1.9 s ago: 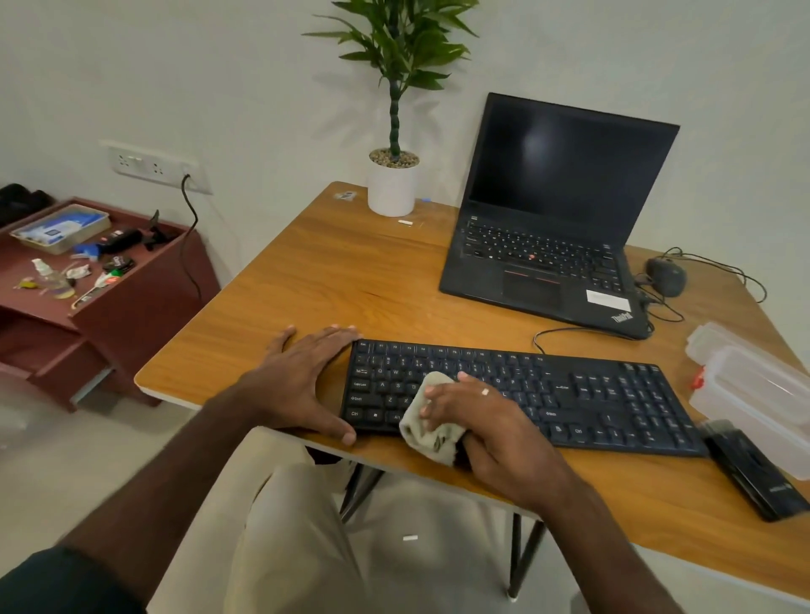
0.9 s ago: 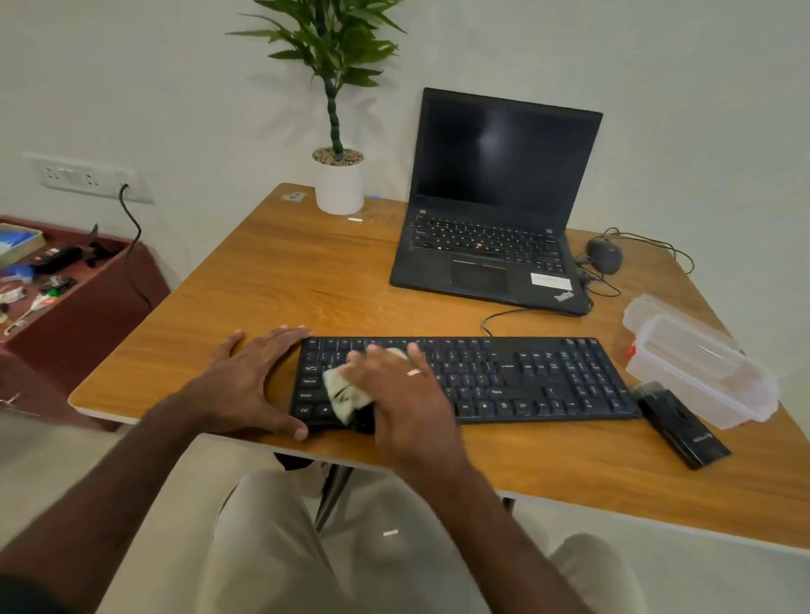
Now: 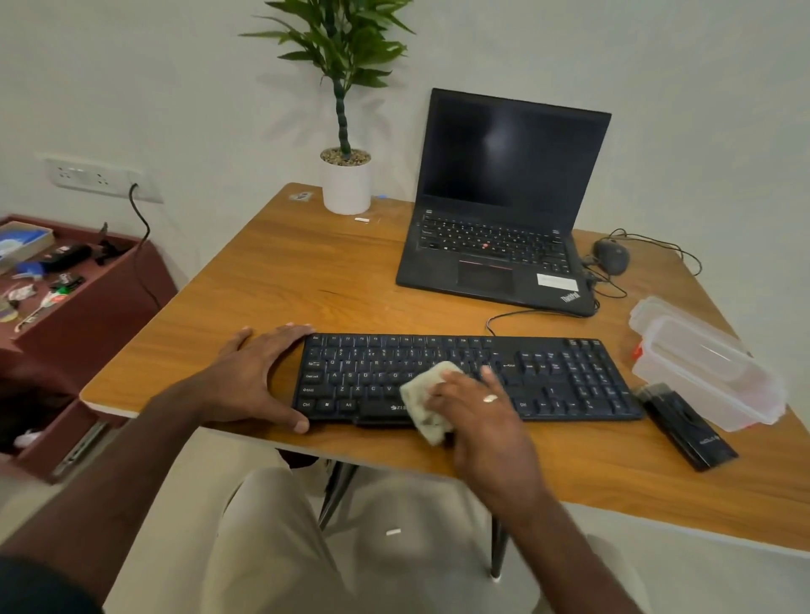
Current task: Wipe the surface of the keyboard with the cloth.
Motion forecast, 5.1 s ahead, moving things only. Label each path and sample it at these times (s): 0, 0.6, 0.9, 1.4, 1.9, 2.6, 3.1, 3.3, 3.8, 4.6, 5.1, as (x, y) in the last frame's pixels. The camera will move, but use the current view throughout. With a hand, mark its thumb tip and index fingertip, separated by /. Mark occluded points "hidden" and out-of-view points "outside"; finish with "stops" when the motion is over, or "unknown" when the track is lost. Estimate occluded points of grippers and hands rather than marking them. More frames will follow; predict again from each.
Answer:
beige cleaning cloth: (428, 400) (452, 383) (464, 395) (453, 386) (538, 380) (543, 364) (601, 353) (515, 378) (539, 382) (609, 361) (524, 386)
black external keyboard: (462, 379) (462, 379) (474, 374) (472, 373) (467, 376) (467, 375) (442, 373) (438, 371) (434, 371) (434, 373) (419, 363)
left hand: (306, 429)/(314, 326) (445, 428)/(423, 316) (442, 433)/(431, 324) (439, 433)/(430, 322) (441, 431)/(430, 324) (440, 429)/(431, 324) (408, 422)/(410, 321) (445, 423)/(429, 316) (484, 432)/(471, 324) (482, 430)/(471, 325) (482, 414)/(459, 316)
right hand: (458, 428)/(426, 409) (458, 417)/(442, 383) (490, 426)/(460, 399) (466, 420)/(435, 395) (563, 394)/(544, 370) (564, 376)/(548, 347) (611, 353)/(597, 329) (535, 389)/(518, 363) (556, 375)/(540, 361) (629, 352)/(626, 335) (533, 406)/(515, 362)

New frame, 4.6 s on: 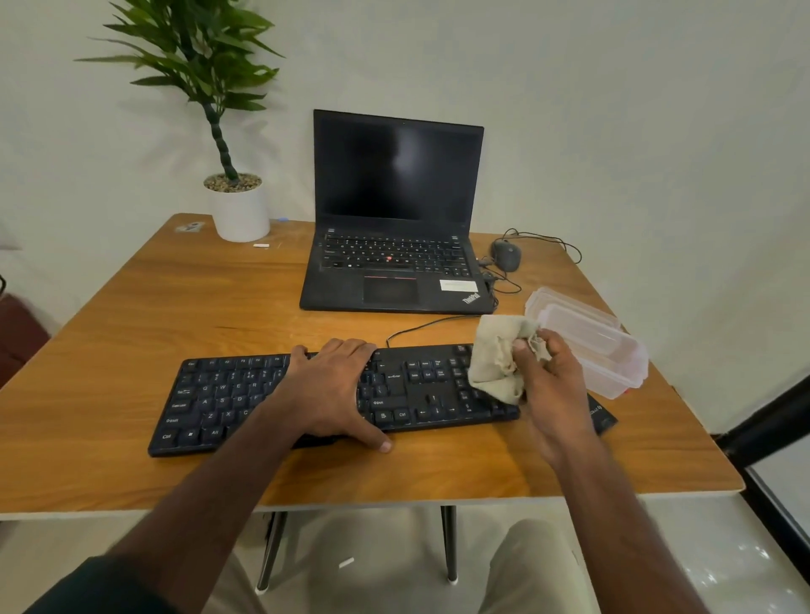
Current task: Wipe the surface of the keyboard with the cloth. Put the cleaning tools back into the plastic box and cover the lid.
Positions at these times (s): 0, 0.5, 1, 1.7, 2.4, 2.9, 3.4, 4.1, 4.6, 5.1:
beige cleaning cloth: (500, 356) (431, 391) (459, 380) (389, 407) (497, 390) (479, 384) (469, 368) (527, 411) (546, 416) (554, 446)
black external keyboard: (338, 396) (321, 389) (315, 390) (323, 387) (318, 388) (319, 387) (321, 391) (321, 392) (331, 388) (338, 383)
left hand: (393, 445)/(376, 340) (391, 429)/(364, 333) (390, 431)/(364, 335) (384, 416)/(366, 333) (392, 424)/(365, 332) (392, 423)/(364, 332) (392, 427)/(364, 334) (393, 427)/(366, 332) (400, 410)/(365, 327) (200, 373)/(161, 373)
right hand: (514, 344)/(511, 329) (441, 410)/(418, 371) (476, 396)/(460, 363) (390, 431)/(375, 408) (508, 419)/(501, 392) (490, 414)/(483, 387) (485, 390)/(480, 364) (516, 422)/(520, 403) (497, 398)/(512, 384) (470, 365)/(490, 359)

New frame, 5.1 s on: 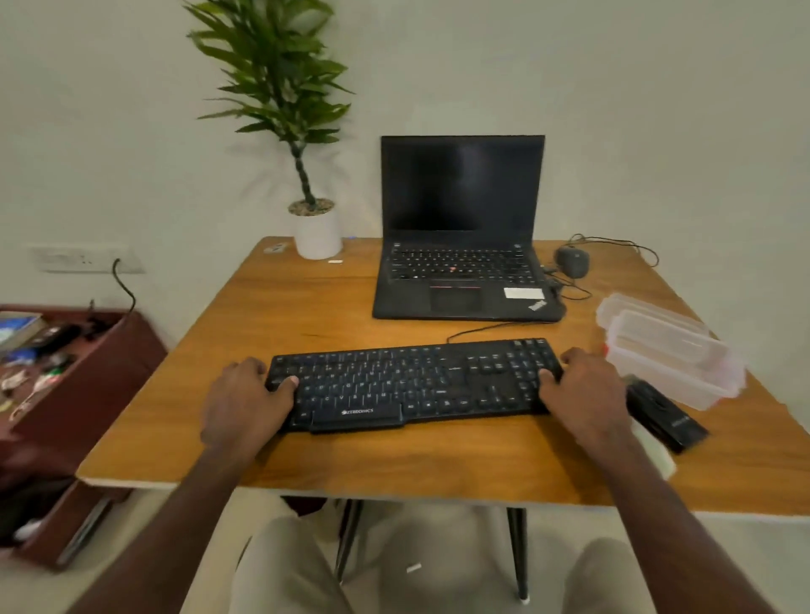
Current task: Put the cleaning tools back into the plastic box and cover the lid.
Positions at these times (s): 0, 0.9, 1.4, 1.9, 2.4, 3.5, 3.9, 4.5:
beige cleaning cloth: (653, 451) (653, 451) (653, 451) (653, 451) (653, 451) (651, 417) (673, 382) (682, 340)
black external keyboard: (413, 385) (448, 349) (447, 349) (457, 348) (441, 350) stops
left hand: (293, 374)/(262, 373) (342, 321)/(332, 352) (352, 340)/(338, 353) (374, 327)/(355, 327) (532, 346)/(517, 363) (616, 390)/(614, 389) (637, 369)/(626, 358) (639, 315)/(624, 322)
right hand: (540, 370)/(560, 366) (555, 358)/(582, 341) (535, 377)/(568, 342) (540, 373)/(570, 342) (608, 381)/(611, 362) (616, 389)/(621, 372) (649, 374)/(652, 364) (680, 341)/(688, 328)

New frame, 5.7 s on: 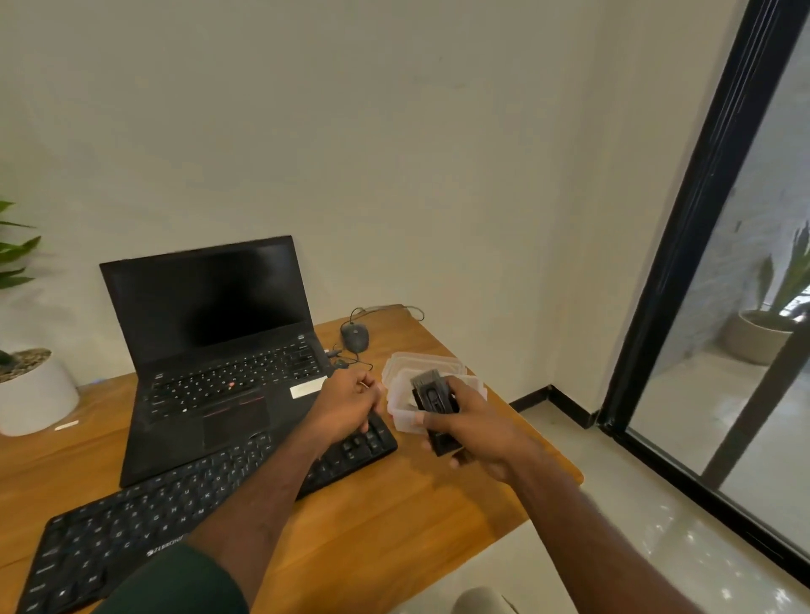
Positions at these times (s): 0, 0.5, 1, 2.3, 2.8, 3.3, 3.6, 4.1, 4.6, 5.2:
black cleaning brush: (438, 411) (446, 394) (458, 380) (444, 405) stops
clear plastic lid: (421, 365) (421, 365) (421, 365) (421, 365) (430, 368) (425, 348) (431, 370) (435, 379) (432, 389) (430, 394)
left hand: (378, 387)/(380, 397) (385, 381)/(390, 384) (387, 380)/(394, 381) (404, 380)/(408, 382) (403, 367)/(409, 364) (382, 355)/(392, 365) (392, 347)/(393, 374) (392, 377)/(387, 385) (388, 390)/(386, 394) (388, 401)/(385, 402)
right hand: (416, 411)/(422, 388) (437, 372)/(430, 367) (466, 366)/(445, 360) (430, 391)/(442, 373) (458, 371)/(476, 373) (476, 336)/(473, 332) (479, 341)/(476, 334) (485, 375)/(485, 358) (476, 404)/(479, 380) (474, 404)/(474, 381)

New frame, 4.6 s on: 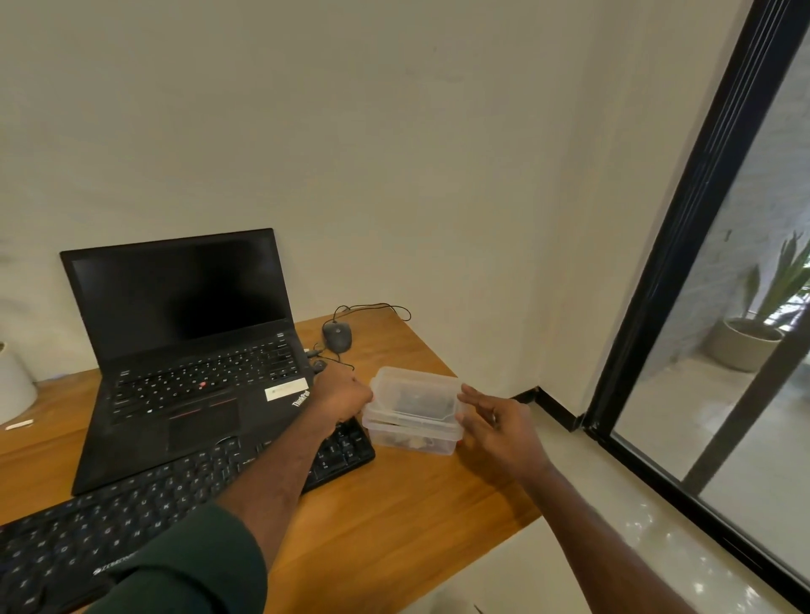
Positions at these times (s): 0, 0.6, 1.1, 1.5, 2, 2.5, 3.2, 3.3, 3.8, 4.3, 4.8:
black cleaning brush: (425, 404) (425, 404) (425, 404) (425, 404) (425, 404) (425, 404) (443, 405) (439, 407) (437, 407) (434, 408) (406, 371)
clear plastic box with red latches: (413, 425) (413, 425) (413, 425) (414, 421) (416, 421) (415, 421) (437, 422) (434, 425) (432, 426) (428, 425) (398, 371)
clear plastic lid: (414, 395) (412, 400) (414, 399) (415, 401) (416, 401) (415, 401) (436, 401) (432, 404) (431, 404) (428, 404) (395, 353)
left hand: (367, 396)/(365, 400) (367, 407)/(363, 408) (366, 406)/(371, 376) (362, 404)/(368, 405) (365, 410)/(369, 386) (377, 406)/(366, 424) (402, 407)/(394, 425) (400, 409)/(390, 421) (392, 408)/(387, 422) (381, 407)/(380, 430) (371, 385)/(372, 360)
right hand: (459, 414)/(462, 388) (456, 414)/(458, 389) (455, 406)/(451, 378) (460, 404)/(453, 383) (454, 405)/(463, 419) (458, 406)/(465, 405) (480, 401)/(483, 403) (479, 402)/(482, 404) (476, 403)/(477, 405) (467, 403)/(477, 402) (436, 349)/(444, 344)

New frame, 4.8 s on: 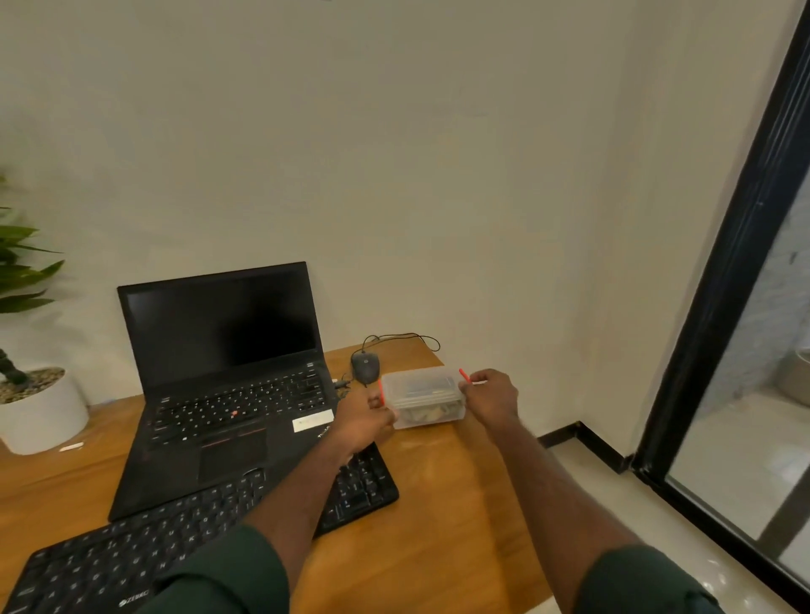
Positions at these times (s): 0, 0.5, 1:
black cleaning brush: (433, 406) (411, 373) (406, 368)
clear plastic box with red latches: (424, 405) (410, 386) (405, 379)
clear plastic lid: (421, 386) (409, 369) (404, 363)
left hand: (396, 420)/(398, 394) (393, 423)/(388, 385) (391, 402)/(381, 357)
right hand: (464, 383)/(472, 377) (443, 385)/(442, 373) (427, 392)/(431, 357)

